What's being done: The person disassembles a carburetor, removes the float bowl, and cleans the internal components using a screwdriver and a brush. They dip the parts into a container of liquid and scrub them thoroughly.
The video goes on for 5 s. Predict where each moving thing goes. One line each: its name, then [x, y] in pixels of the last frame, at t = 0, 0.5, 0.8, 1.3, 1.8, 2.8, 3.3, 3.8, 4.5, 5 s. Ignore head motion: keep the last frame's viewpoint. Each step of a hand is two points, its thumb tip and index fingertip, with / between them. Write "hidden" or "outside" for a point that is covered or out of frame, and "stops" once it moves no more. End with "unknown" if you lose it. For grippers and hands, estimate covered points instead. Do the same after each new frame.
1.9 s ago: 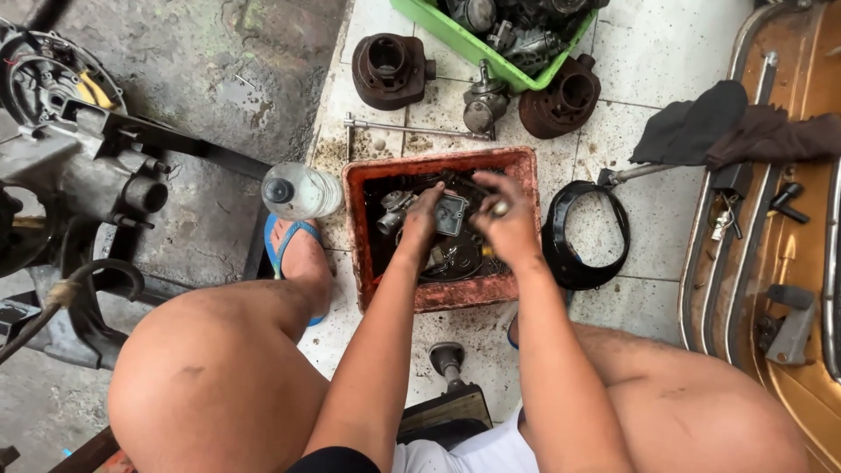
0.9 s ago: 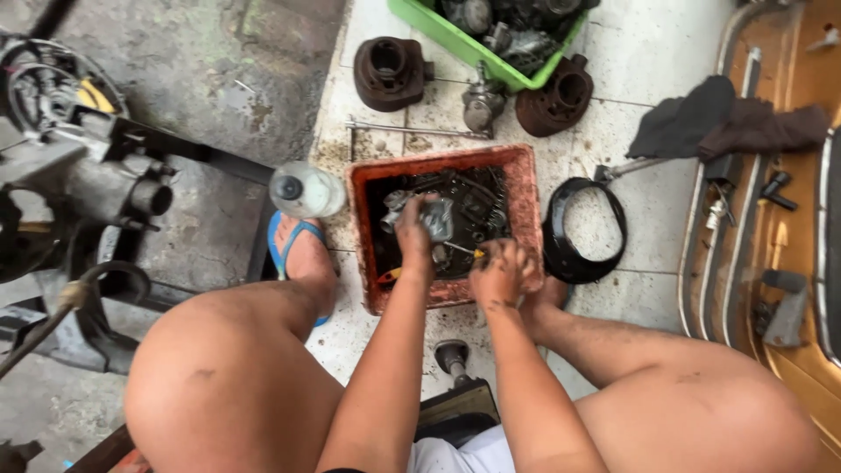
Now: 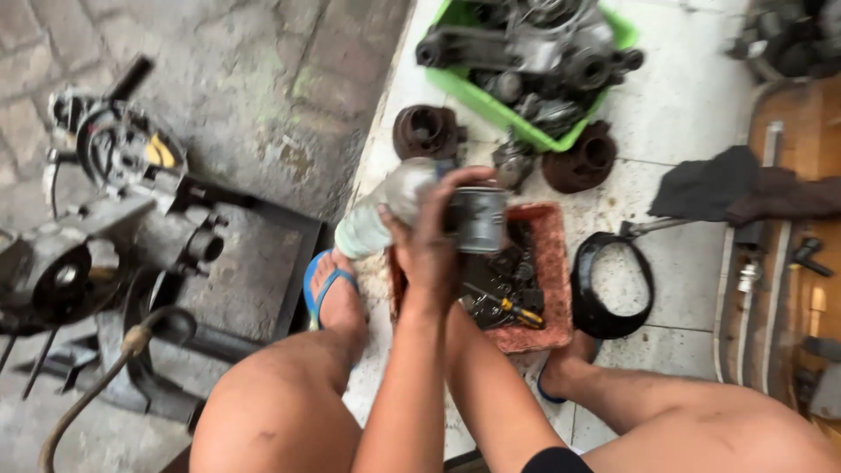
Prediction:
small metal carburetor float bowl: [477, 219] [454, 209] [480, 215] [488, 222] [492, 228] [476, 275] [470, 294] [458, 292] [444, 289] [470, 253]
clear plastic bottle: [390, 210] [538, 191] [700, 214] [727, 204] [726, 209] [386, 200] [347, 230] [357, 233] stops
orange-handled paintbrush: [448, 328] [448, 328] [448, 328] [448, 328] [448, 328] [448, 328] hidden hidden hidden [496, 282]
left hand: [435, 188]/[483, 174] [416, 180]/[452, 167] [449, 190]/[480, 185] [446, 203]/[470, 200] [465, 203]/[495, 200] [459, 262]/[471, 260] [451, 228]/[462, 230] [448, 223]/[458, 228] [430, 263]/[454, 262] [458, 226]/[478, 223]
right hand: [391, 218]/[404, 189] [520, 240]/[538, 138] [591, 230]/[542, 174] [582, 226]/[544, 192] [585, 233]/[549, 199] [356, 248]/[391, 161] [346, 260]/[357, 205] [415, 248]/[413, 225] [428, 325]/[431, 325] [503, 292]/[498, 286]

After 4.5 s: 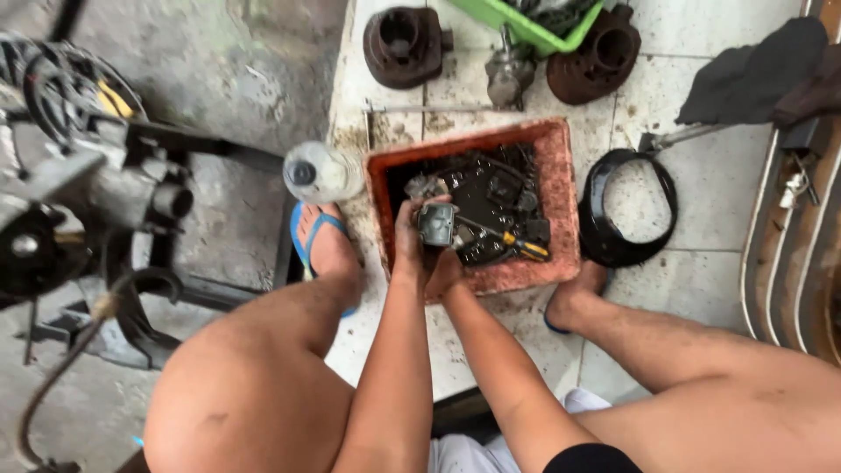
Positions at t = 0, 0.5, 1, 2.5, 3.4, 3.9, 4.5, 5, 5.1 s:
small metal carburetor float bowl: [438, 225] [461, 183] [541, 172] [665, 151] [587, 124] [593, 108] [599, 107] [576, 99] [585, 100]
orange-handled paintbrush: hidden [491, 214] [607, 240] [704, 222] [759, 205] [783, 220] [770, 230] outside [795, 225]
left hand: [420, 198]/[447, 194] [444, 152]/[469, 146] [548, 122]/[545, 121] [680, 95]/[709, 115] [578, 58]/[584, 87] [562, 54]/[574, 87] [581, 50]/[592, 76] [539, 49]/[549, 54] [558, 50]/[559, 46]
right hand: [424, 264]/[428, 263] [500, 225]/[495, 218] [611, 263]/[604, 250] [690, 242]/[685, 228] [792, 219]/[755, 207] [808, 234]/[779, 231] [796, 247]/[763, 242] outside [817, 249]/[781, 236]

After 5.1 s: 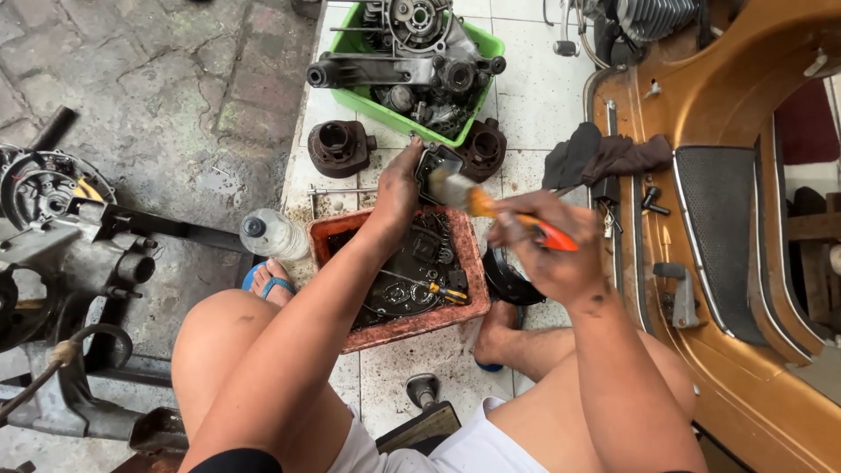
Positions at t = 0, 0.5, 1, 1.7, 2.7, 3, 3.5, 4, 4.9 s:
small metal carburetor float bowl: [438, 172] [436, 178] [431, 175] [437, 180] [448, 184] [451, 167] [450, 181] [449, 185] [450, 190]
orange-handled paintbrush: [499, 210] [471, 214] [468, 199] [493, 191] [495, 203] [498, 186] [569, 195] [536, 205] [506, 220]
left hand: [411, 144]/[420, 143] [414, 145]/[445, 151] [417, 139]/[435, 162] [429, 135]/[435, 159] [439, 149]/[450, 156] [443, 151]/[452, 142] [458, 215]/[445, 147] [448, 211]/[455, 158] [458, 229]/[449, 163]
right hand: [500, 216]/[489, 214] [469, 220]/[467, 217] [465, 202]/[455, 200] [485, 204]/[481, 198] [479, 201]/[477, 201] [498, 186]/[491, 183] [564, 187]/[562, 187] [530, 207]/[532, 202] [502, 233]/[501, 224]

